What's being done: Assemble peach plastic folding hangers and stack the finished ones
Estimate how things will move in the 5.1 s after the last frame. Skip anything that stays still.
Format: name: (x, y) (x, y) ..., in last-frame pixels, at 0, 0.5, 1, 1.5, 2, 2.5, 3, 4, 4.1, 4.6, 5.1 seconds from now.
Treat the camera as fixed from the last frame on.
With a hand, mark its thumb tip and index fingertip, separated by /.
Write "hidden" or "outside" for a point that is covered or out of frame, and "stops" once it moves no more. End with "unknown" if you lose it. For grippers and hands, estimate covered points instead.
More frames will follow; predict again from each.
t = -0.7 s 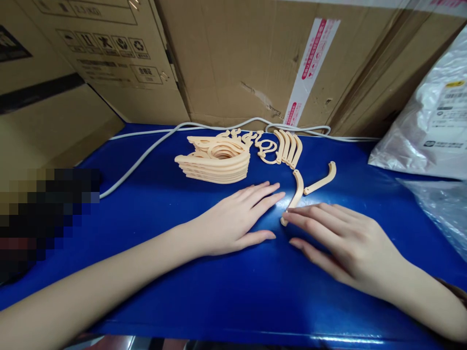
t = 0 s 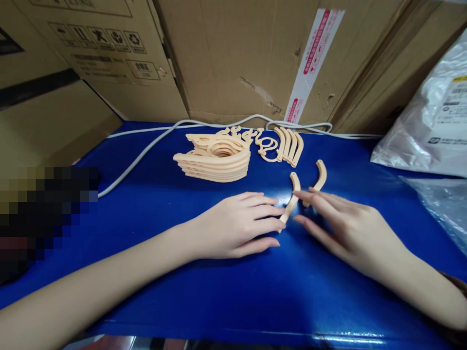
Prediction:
peach plastic hanger arm: (293, 200) (288, 204) (280, 214) (280, 212) (279, 209) (278, 217) stops
peach plastic hanger arm: (319, 184) (295, 232) (289, 221) (287, 218) (291, 211) (293, 214) (290, 219) stops
peach plastic hanger hook: (269, 144) (269, 144) (269, 144) (266, 146) (309, 154) (306, 173) (319, 152) (303, 167) (302, 174) (300, 182) (299, 186)
peach plastic hanger hook: hidden hidden hidden hidden hidden (290, 188) (283, 184) (283, 184) (283, 184) (279, 180) (272, 144)
left hand: (277, 244)/(284, 228) (276, 253)/(288, 223) (281, 254)/(293, 230) (288, 251)/(295, 228) (294, 237)/(299, 216) (292, 232)/(296, 214) (289, 230)/(292, 206) stops
right hand: (304, 218)/(297, 197) (302, 227)/(288, 213) (298, 196)/(286, 191) (263, 145)/(269, 146) (310, 153)/(300, 148) (302, 176)/(292, 164) (309, 166)/(316, 151) (301, 170)/(289, 164) (304, 173)/(287, 168) (296, 183)/(294, 179) (264, 142)/(273, 144)

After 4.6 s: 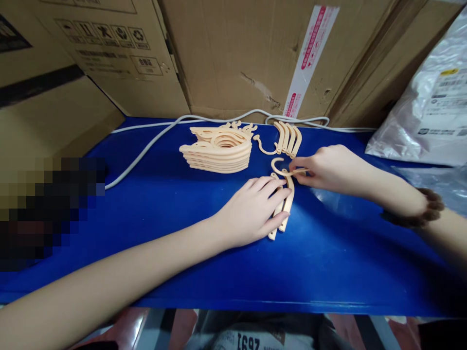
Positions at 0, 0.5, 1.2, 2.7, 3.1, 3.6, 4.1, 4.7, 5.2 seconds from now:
peach plastic hanger arm: (278, 207) (278, 206) (273, 215) (267, 200) (256, 188) (249, 197) (258, 191) stops
peach plastic hanger hook: (299, 171) (298, 174) (297, 178) (310, 159) (309, 157) (301, 163) (303, 163) (293, 162) (294, 161)
peach plastic hanger hook: (279, 170) (273, 135) (268, 135) stops
left hand: (289, 213)/(291, 193) (290, 213)/(291, 193) (288, 213)/(291, 196) (272, 203)/(264, 201) (269, 196)/(282, 183) (280, 202)/(266, 203) (287, 204)/(282, 196) (277, 192)/(284, 181) (278, 196)/(289, 180)
right hand: (295, 172)/(293, 170) (265, 135)/(273, 137) (285, 180)/(293, 189) (291, 167)/(289, 167) (293, 169)/(287, 166) (293, 173)/(286, 155) (294, 174)/(292, 160) (291, 171)/(284, 148) (292, 170)/(282, 150)

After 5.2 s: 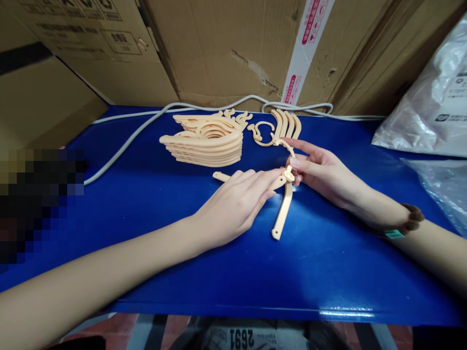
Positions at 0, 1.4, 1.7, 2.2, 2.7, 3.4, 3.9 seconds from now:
peach plastic hanger arm: (250, 185) (244, 187) (245, 188) (249, 196) (247, 185) stops
peach plastic hanger hook: (291, 153) (290, 156) (291, 156) (287, 162) (301, 149) (298, 151) (296, 153)
left hand: (273, 193)/(285, 174) (270, 196)/(287, 180) (270, 195)/(285, 181) (269, 204)/(286, 191) (269, 188)/(281, 171) (269, 188)/(283, 170) (273, 195)/(286, 179)
right hand: (289, 163)/(280, 140) (285, 168)/(281, 147) (285, 168)/(281, 147) (281, 175)/(276, 152) (290, 158)/(286, 145) (291, 159)/(289, 149) (289, 165)/(288, 152)

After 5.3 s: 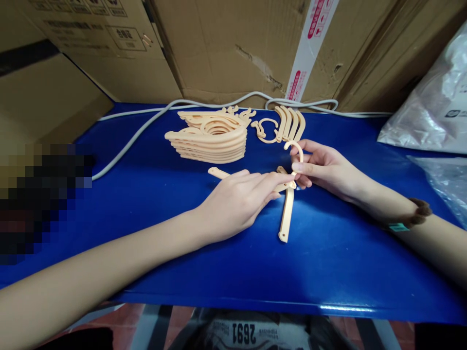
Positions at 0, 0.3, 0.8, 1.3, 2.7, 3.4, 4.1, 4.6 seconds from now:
peach plastic hanger arm: (250, 184) (248, 183) (246, 184) (240, 185) (235, 200) stops
peach plastic hanger arm: (289, 205) (289, 205) (289, 205) (289, 205) (293, 188) (298, 193) stops
peach plastic hanger hook: (301, 155) (300, 154) (300, 153) (300, 156) (267, 142) (268, 143) (271, 146) (271, 148)
left hand: (278, 194)/(292, 179) (279, 193)/(291, 178) (277, 190)/(290, 170) (274, 191)/(278, 180) (276, 168)/(271, 169) (274, 167)/(275, 173) (275, 169)/(280, 171) (278, 172)/(281, 175)
right hand: (292, 167)/(291, 155) (290, 168)/(290, 155) (289, 167)/(287, 153) (283, 174)/(285, 157) (274, 184)/(275, 182) (275, 192)/(284, 194) (273, 189)/(281, 187) (274, 189)/(282, 185)

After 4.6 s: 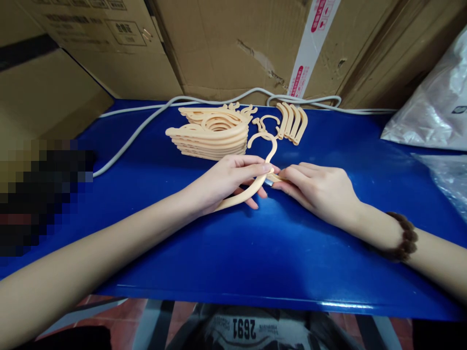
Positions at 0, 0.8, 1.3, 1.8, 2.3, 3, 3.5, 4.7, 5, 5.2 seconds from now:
peach plastic hanger hook: (274, 145) (275, 145) (276, 145) (276, 145) (276, 144) (278, 141) (278, 142) (277, 141) (281, 148) (282, 150)

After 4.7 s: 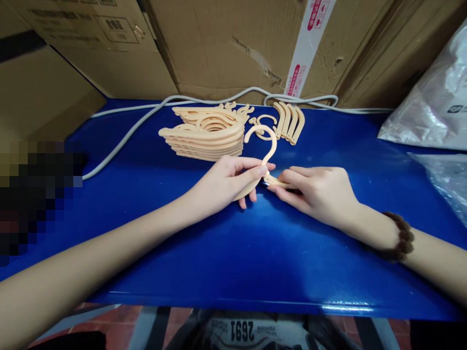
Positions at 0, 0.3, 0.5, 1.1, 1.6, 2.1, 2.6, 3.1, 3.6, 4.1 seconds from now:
peach plastic hanger arm: (237, 196) (235, 200) (233, 201) (236, 198) (236, 200) (236, 203) (226, 187) stops
peach plastic hanger arm: (299, 190) (300, 191) (299, 188) (302, 192) (301, 190) (302, 190) (302, 181) (301, 167) (294, 152) (289, 154)
peach plastic hanger hook: (274, 141) (278, 148) (279, 150) (281, 147) (283, 145) (281, 144) (269, 152) (262, 157) stops
left hand: (272, 169)/(276, 173) (272, 174)/(279, 179) (270, 175)/(281, 179) (273, 177)/(281, 183) (272, 176)/(282, 181) (271, 176)/(283, 179) (264, 186)/(255, 188) (268, 188)/(252, 188) (268, 186)/(253, 186) (267, 187)/(253, 183)
right hand: (274, 186)/(286, 188) (274, 190)/(282, 187) (274, 190)/(281, 184) (275, 192)/(284, 189) (275, 191)/(286, 188) (277, 189)/(294, 194) (275, 186)/(300, 189) (277, 181)/(286, 167) (277, 177)/(287, 163) (274, 181)/(280, 166)

